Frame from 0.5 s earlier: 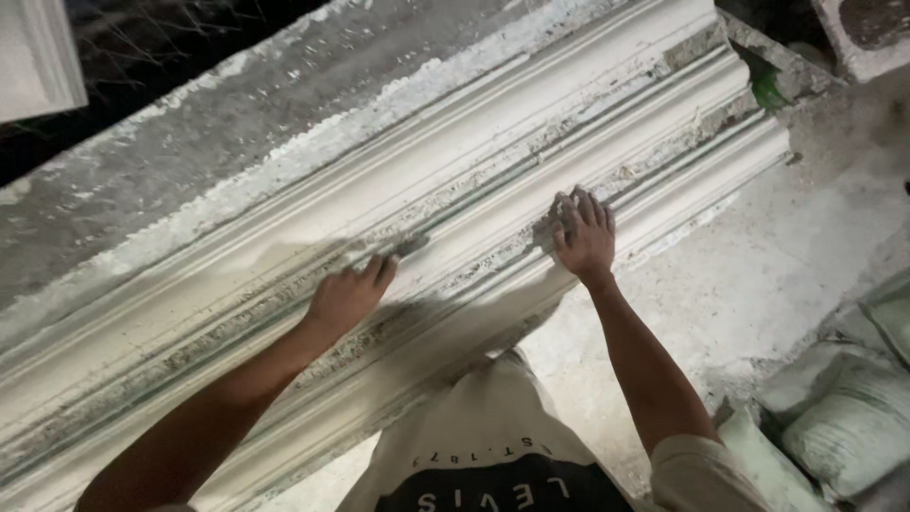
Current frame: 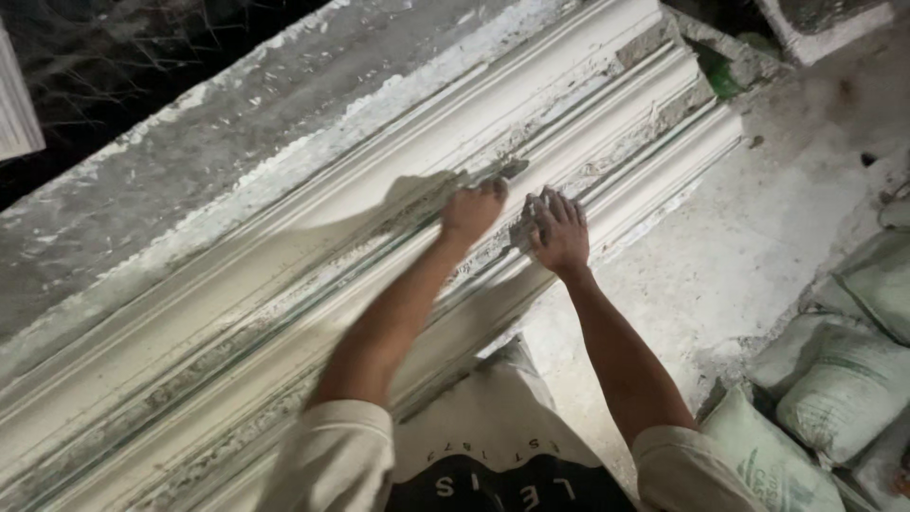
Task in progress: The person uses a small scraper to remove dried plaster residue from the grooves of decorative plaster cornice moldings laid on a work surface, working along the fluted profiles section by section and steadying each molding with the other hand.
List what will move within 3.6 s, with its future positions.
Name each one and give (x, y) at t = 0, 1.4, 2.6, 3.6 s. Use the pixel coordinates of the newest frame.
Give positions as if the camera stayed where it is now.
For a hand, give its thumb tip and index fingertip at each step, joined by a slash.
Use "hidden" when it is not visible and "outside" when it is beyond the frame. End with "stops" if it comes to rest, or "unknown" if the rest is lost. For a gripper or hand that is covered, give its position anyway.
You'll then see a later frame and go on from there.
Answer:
small metal scraper: (508, 172) (517, 166) (521, 135) (532, 132)
left hand: (493, 196)/(499, 176) (500, 195)/(509, 174) (508, 153)/(505, 157) (525, 150)/(517, 159)
right hand: (534, 230)/(535, 195) (593, 175)/(606, 143) (592, 177)/(605, 144) (613, 162)/(622, 131)

